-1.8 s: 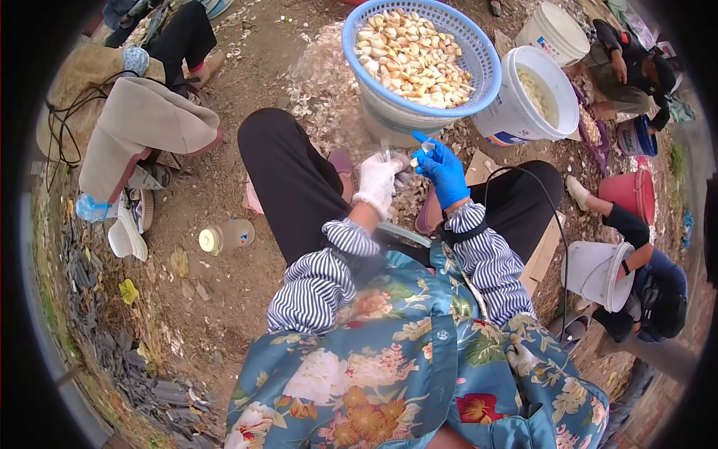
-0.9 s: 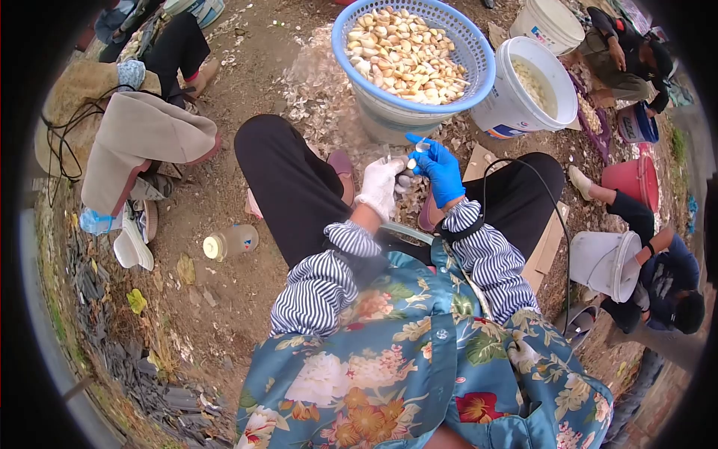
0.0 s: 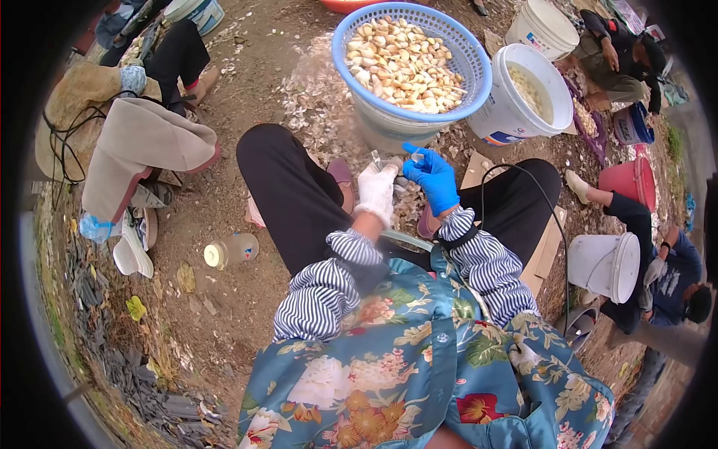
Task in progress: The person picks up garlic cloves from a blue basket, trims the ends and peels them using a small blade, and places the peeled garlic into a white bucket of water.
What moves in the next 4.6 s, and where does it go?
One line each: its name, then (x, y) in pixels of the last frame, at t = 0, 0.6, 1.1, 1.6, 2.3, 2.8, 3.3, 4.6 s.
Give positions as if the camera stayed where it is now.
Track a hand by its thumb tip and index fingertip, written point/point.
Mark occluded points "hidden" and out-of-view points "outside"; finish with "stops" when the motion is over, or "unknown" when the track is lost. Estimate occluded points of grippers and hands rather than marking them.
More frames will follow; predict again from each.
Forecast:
small metal peeling blade: (377, 161) (381, 164) (374, 160) (380, 165) (403, 186) (398, 178) (399, 183) (349, 133)
left hand: (396, 162)/(397, 163) (401, 167)/(404, 162) (390, 161)/(396, 158) (392, 162)/(394, 163) (391, 151)/(414, 165) (388, 153)/(406, 171) (384, 158)/(402, 171) (360, 136)/(361, 124)
right hand: (409, 166)/(410, 148) (419, 164)/(415, 153) (408, 179)/(407, 172) (407, 167)/(402, 163) (508, 70)/(512, 58) (431, 105)/(424, 103) (427, 97)/(437, 92) (431, 84)/(412, 79)

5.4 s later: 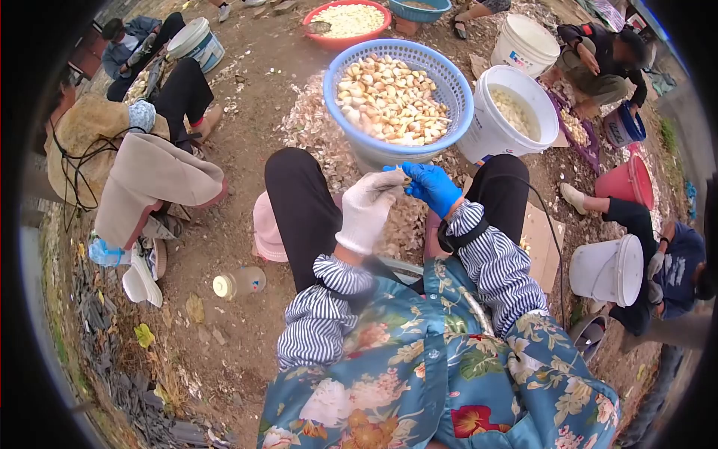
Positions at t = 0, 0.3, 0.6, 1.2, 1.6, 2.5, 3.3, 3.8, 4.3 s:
small metal peeling blade: (383, 180) (386, 182) (372, 181) (389, 191) (374, 187) (383, 189) (374, 185) (388, 190) (390, 193)
garlic clove: (402, 174) (405, 181) (395, 199) (407, 191) (401, 206) (407, 192) (399, 200) (399, 193) (399, 199)
left hand: (394, 191)/(399, 177) (391, 185)/(394, 173) (371, 177)/(371, 173) (396, 195)/(398, 184) (381, 184)/(380, 180) (393, 189)/(393, 179) (377, 178)/(376, 177) (405, 199)/(397, 197) (403, 205)/(398, 195)
right hand: (407, 163)/(394, 167) (407, 166)/(397, 172) (399, 183)/(387, 193) (413, 181)/(404, 184) (404, 194)/(396, 196) (412, 191)/(404, 185) (404, 200)/(397, 191) (408, 191)/(407, 187) (408, 194)/(405, 193)

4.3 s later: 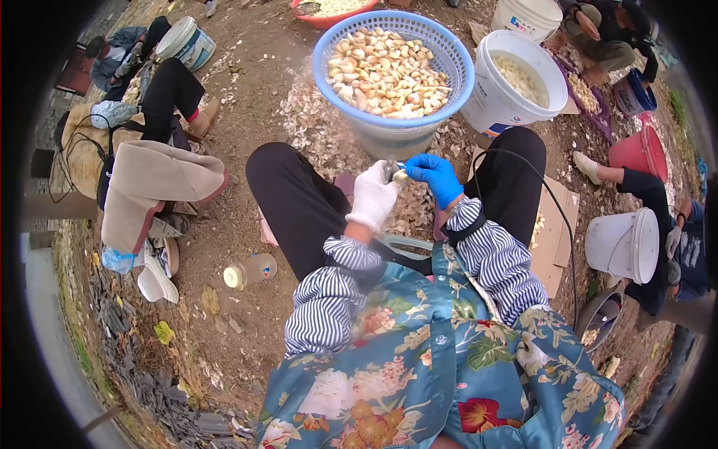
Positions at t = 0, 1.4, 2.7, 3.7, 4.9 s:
small metal peeling blade: (389, 169) (369, 161) (365, 163) (374, 156) (364, 153)
garlic clove: (399, 175) (390, 168) (413, 163) hidden hidden
left hand: (404, 181)/(398, 171) (381, 158)/(394, 162) (383, 164)/(386, 167) (382, 154)/(393, 165) (366, 153)/(371, 144)
right hand: (409, 170)/(406, 168) (422, 172)/(414, 142) (421, 160)/(407, 158) (491, 76)/(485, 68) (411, 147)/(409, 131)

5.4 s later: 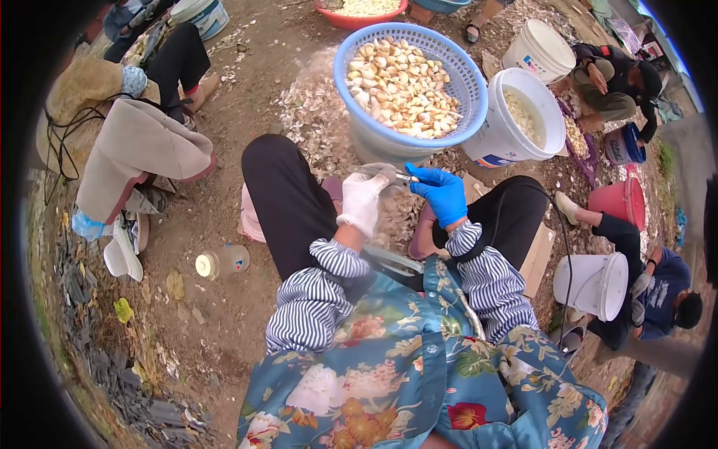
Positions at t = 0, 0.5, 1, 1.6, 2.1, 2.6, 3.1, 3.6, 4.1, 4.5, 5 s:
small metal peeling blade: (390, 173) (390, 183) (388, 176) (373, 176) (390, 175) (386, 178) (387, 179) (388, 182) (400, 191) (388, 182) (394, 179)
garlic clove: (413, 180) (412, 184) (413, 183) (408, 192) (415, 183) (410, 184) (411, 184) (414, 185) (424, 186) (465, 165) hidden
left hand: (388, 172)/(389, 167) (387, 178)/(392, 175) (390, 175)/(394, 170) (374, 178)/(371, 177) (392, 173)/(390, 168) (388, 174)/(388, 170) (387, 174)/(388, 170) (384, 177)/(387, 173) (397, 184)/(401, 183) (398, 182)/(395, 182) (406, 177)/(403, 177)
right hand: (413, 185)/(411, 168) (415, 190)/(412, 175) (420, 184)/(414, 174) (414, 188)/(407, 182) (420, 184)/(418, 177) (415, 188)/(412, 175) (416, 189)/(412, 178) (423, 184)/(411, 173) (429, 179)/(417, 172) (473, 159)/(467, 158) (475, 86)/(471, 74)

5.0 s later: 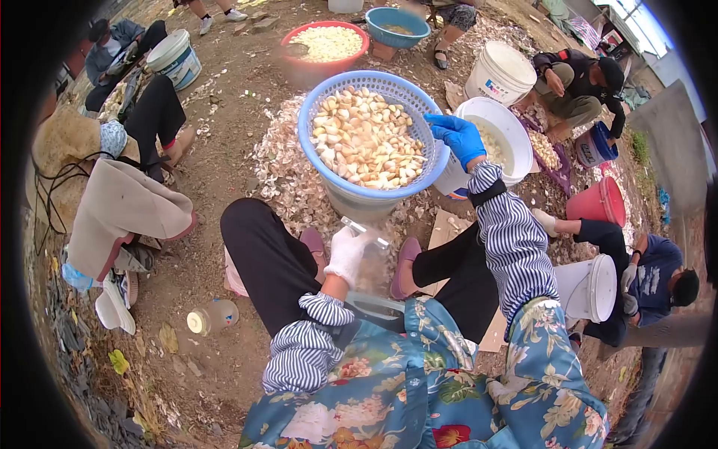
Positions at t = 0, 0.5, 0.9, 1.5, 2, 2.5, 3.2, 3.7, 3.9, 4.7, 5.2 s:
small metal peeling blade: (365, 232) (361, 233) (360, 238) (364, 235) (360, 230) (358, 231) (362, 231) (360, 235) (341, 228) (358, 234) (342, 234)
garlic clove: hidden hidden hidden hidden hidden hidden (392, 231) (383, 240) (380, 257) (381, 244) (374, 249)
left hand: (376, 230)/(373, 229) (368, 230)/(366, 229) (366, 233)/(364, 231) (369, 231)/(368, 231) (365, 226)/(367, 218) (369, 231)/(368, 223) (372, 234)/(372, 222) (364, 234)/(367, 230) (353, 225)/(353, 222) (363, 231)/(362, 227) (348, 228)/(347, 226)
right hand: (434, 130)/(430, 118) (389, 165)/(387, 163) (388, 167)/(391, 161) (404, 143)/(397, 138) (396, 215)/(385, 203) (389, 236)/(377, 227) (403, 226)/(388, 220) (392, 239)/(381, 234) (388, 251)/(375, 244) (389, 245)/(378, 235) (384, 246)/(369, 238)

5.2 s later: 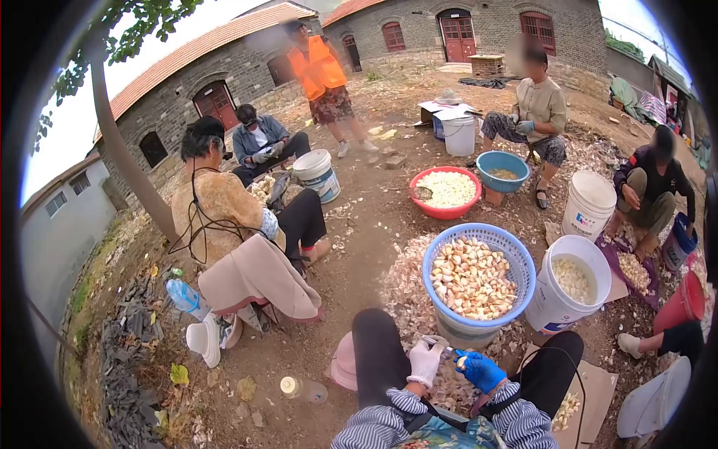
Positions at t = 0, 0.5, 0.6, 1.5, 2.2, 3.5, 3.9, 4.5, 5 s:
small metal peeling blade: (440, 346) (445, 352) (441, 353) (413, 319) (460, 350) (444, 368) (452, 353) (452, 357) (460, 358)
left hand: (445, 342)/(444, 341) (453, 351)/(453, 349) (450, 351)/(450, 349) (423, 304)/(424, 301) (473, 362)/(467, 360) (453, 356)/(454, 359) (467, 359)/(464, 358) (463, 364)/(459, 360) (470, 364)/(468, 357)

